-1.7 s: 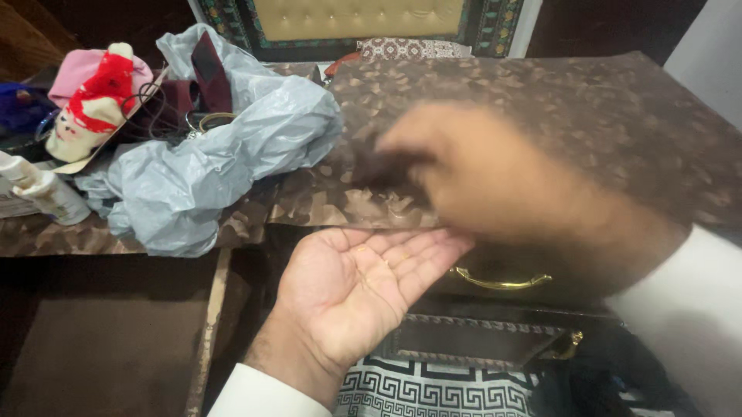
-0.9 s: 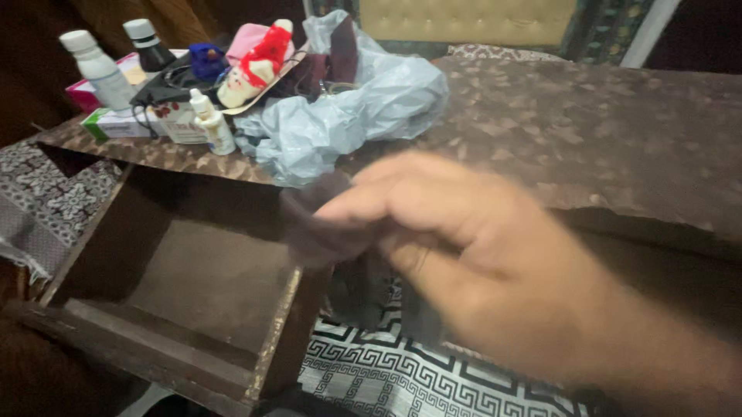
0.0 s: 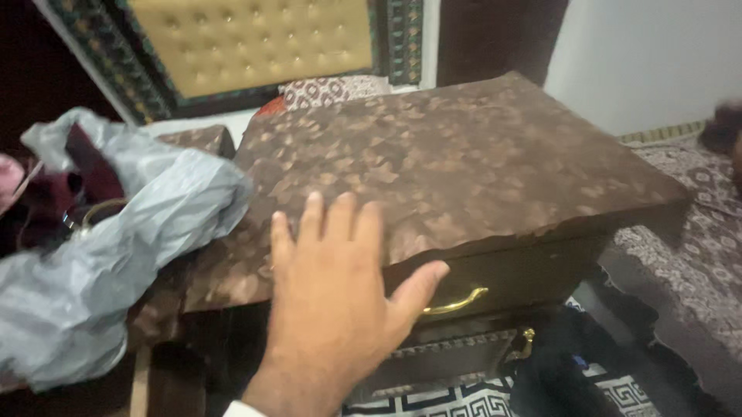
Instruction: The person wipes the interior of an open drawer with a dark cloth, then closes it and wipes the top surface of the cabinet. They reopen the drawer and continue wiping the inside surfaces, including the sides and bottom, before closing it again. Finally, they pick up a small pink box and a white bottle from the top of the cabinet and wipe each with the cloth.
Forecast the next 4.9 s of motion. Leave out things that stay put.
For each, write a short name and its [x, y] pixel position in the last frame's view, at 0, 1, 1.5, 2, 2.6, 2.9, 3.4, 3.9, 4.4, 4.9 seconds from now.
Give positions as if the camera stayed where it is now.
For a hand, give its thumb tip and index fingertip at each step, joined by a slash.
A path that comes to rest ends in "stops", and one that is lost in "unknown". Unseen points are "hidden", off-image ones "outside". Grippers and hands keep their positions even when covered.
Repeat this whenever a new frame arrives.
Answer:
dark cloth: [723, 130] [401, 144] [497, 91] [287, 122] [538, 103] [340, 169] [495, 158] [369, 215] [429, 222] [455, 260]
left hand: [431, 259]/[379, 203] [438, 293]/[394, 212] [435, 289]/[397, 214] [439, 283]/[400, 211] [381, 254]/[352, 222] [295, 205]/[278, 174] [219, 178]/[232, 136] [369, 232]/[348, 196] [438, 237]/[401, 229] [401, 278]/[428, 246]
right hand: [674, 105]/[645, 87] [392, 177]/[396, 151] [448, 99]/[465, 104] [282, 146]/[286, 131] [457, 103]/[476, 109] [322, 231]/[307, 204] [421, 205]/[434, 194] [427, 127]/[425, 98] [466, 153]/[467, 136] [426, 196]/[422, 176]

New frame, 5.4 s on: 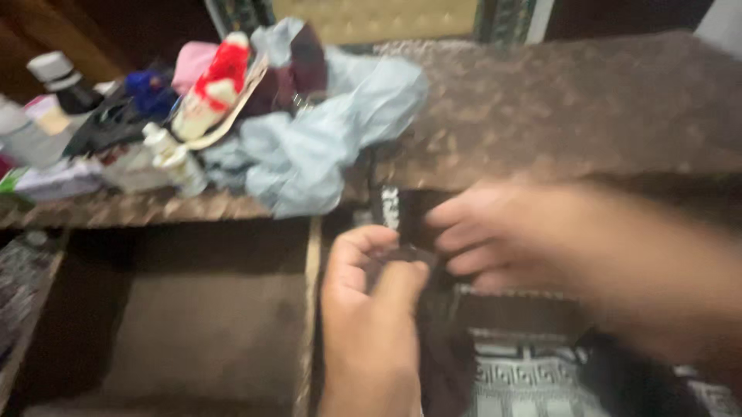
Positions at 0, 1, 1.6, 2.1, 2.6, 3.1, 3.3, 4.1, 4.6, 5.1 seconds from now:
dark cloth: [429, 313] [218, 359] [295, 295] [292, 333] [298, 350] [279, 270] [283, 279] [294, 277] [232, 297] [202, 306]
brown wooden drawer: [174, 330] [174, 330] [174, 330] [166, 356] [168, 362] [162, 362] [162, 362] [135, 365] [183, 356] [190, 354]
left hand: [415, 264]/[399, 244] [186, 354]/[216, 338] [71, 332]/[36, 281] [71, 363]/[83, 288] [69, 377]/[66, 304] [59, 370]/[67, 312] [86, 378]/[113, 347] [55, 346]/[52, 291] [89, 338]/[100, 317] [89, 338]/[99, 310]
right hand: [469, 212]/[442, 213] [233, 384]/[239, 331] [276, 311]/[304, 276] [288, 345]/[311, 304] [294, 362]/[323, 330] [287, 288]/[292, 257] [276, 296]/[302, 275] [289, 287]/[298, 273] [261, 324]/[243, 276] [228, 337]/[206, 299]

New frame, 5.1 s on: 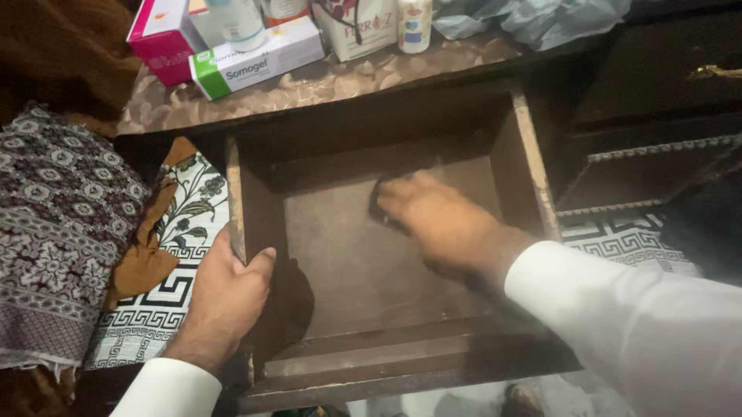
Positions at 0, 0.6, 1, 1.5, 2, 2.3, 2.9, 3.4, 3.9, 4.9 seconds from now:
dark cloth: [386, 203] [381, 211] [442, 160] [403, 169] [400, 170] [376, 168] [335, 171] [296, 188] [298, 191] [305, 218]
brown wooden drawer: [394, 249] [399, 251] [404, 250] [401, 245] [410, 246] [405, 246] [406, 238] [413, 240] [411, 246] [408, 244]
left hand: [272, 251]/[266, 225] [272, 249]/[265, 224] [270, 250]/[262, 225] [271, 247]/[262, 224] [275, 247]/[259, 221] [274, 248]/[263, 219] [271, 267]/[262, 221] [270, 269]/[265, 226] [267, 276]/[264, 242] [268, 274]/[266, 239]
right hand: [425, 229]/[387, 195] [422, 224]/[381, 201] [444, 203]/[445, 182] [427, 201]/[397, 170] [412, 198]/[393, 176] [389, 195]/[368, 174] [357, 188]/[341, 179] [315, 202]/[287, 183] [324, 205]/[291, 188] [330, 235]/[299, 217]

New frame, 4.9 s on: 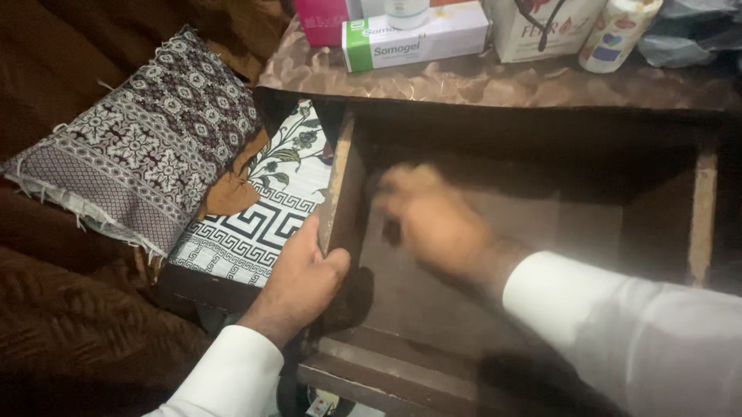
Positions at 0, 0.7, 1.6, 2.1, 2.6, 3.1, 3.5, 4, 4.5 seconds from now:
dark cloth: [388, 208] [411, 181] [426, 215] [429, 247] [446, 276] [458, 273] [510, 211] [546, 197] [545, 183]
left hand: [342, 257]/[346, 219] [342, 254]/[346, 226] [344, 255]/[348, 217] [344, 258]/[347, 218] [343, 260]/[343, 231] [342, 260]/[342, 219] [344, 257]/[343, 223] [362, 235]/[374, 180] [414, 260]/[447, 223]
right hand: [410, 233]/[382, 205] [431, 201]/[433, 187] [449, 241]/[429, 211] [455, 259]/[448, 238] [472, 293]/[465, 267] [484, 290]/[462, 239] [536, 239]/[513, 199] [570, 222]/[557, 183] [556, 223]/[549, 176]

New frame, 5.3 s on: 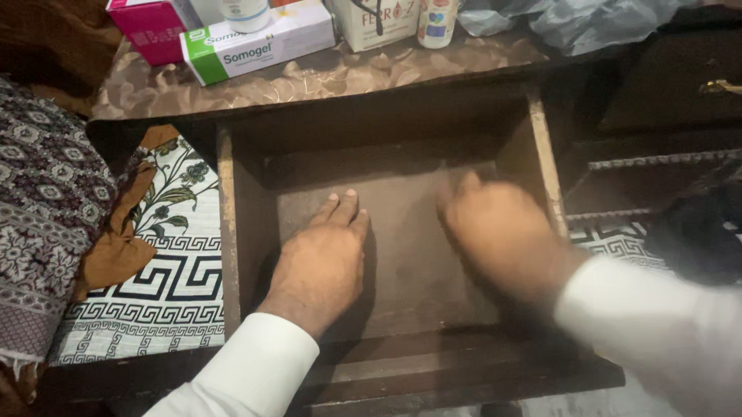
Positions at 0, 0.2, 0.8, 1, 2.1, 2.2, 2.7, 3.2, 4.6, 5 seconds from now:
dark cloth: [450, 208] [443, 184] [457, 199] [449, 158] [430, 182] [423, 197] [419, 189] [415, 175] [353, 235] [373, 182]
left hand: [353, 250]/[361, 210] [354, 250]/[361, 209] [359, 258]/[366, 201] [356, 264]/[366, 207] [348, 302]/[351, 237] [347, 303]/[349, 239] [350, 302]/[351, 241] [350, 305]/[351, 241] [318, 302]/[323, 251] [318, 300]/[325, 249]
right hand: [462, 217]/[464, 200] [470, 199]/[463, 182] [485, 222]/[479, 207] [474, 166]/[468, 146] [446, 205]/[430, 182] [436, 225]/[420, 198] [433, 209]/[420, 191] [429, 196]/[415, 171] [372, 251]/[353, 227] [381, 209]/[372, 177]

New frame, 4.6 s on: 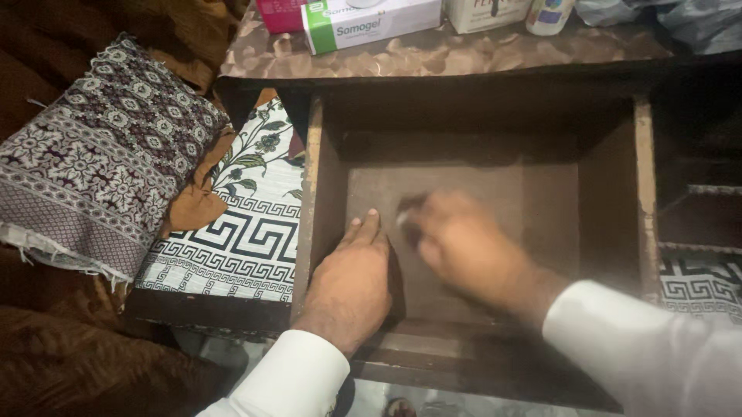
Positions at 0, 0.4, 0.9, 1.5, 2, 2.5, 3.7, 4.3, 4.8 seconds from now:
dark cloth: [412, 222] [438, 175] [424, 166] [361, 205] [375, 211] [356, 245] [356, 284] [374, 291] [383, 275]
brown wooden drawer: [470, 243] [470, 243] [470, 243] [464, 244] [485, 247] [469, 238] [479, 239] [485, 234] [483, 241]
left hand: [367, 281]/[379, 233] [367, 279]/[381, 232] [348, 285]/[354, 250] [311, 284]/[297, 243] [306, 283]/[291, 257] [297, 289]/[321, 275] [305, 294]/[325, 282] [306, 293]/[331, 284] [395, 357]/[358, 277]
right hand: [428, 241]/[412, 215] [442, 202]/[438, 170] [432, 194]/[425, 164] [381, 229]/[354, 195] [392, 230]/[371, 194] [374, 253]/[340, 233] [386, 295]/[341, 278] [401, 309]/[354, 295] [397, 292]/[357, 278]

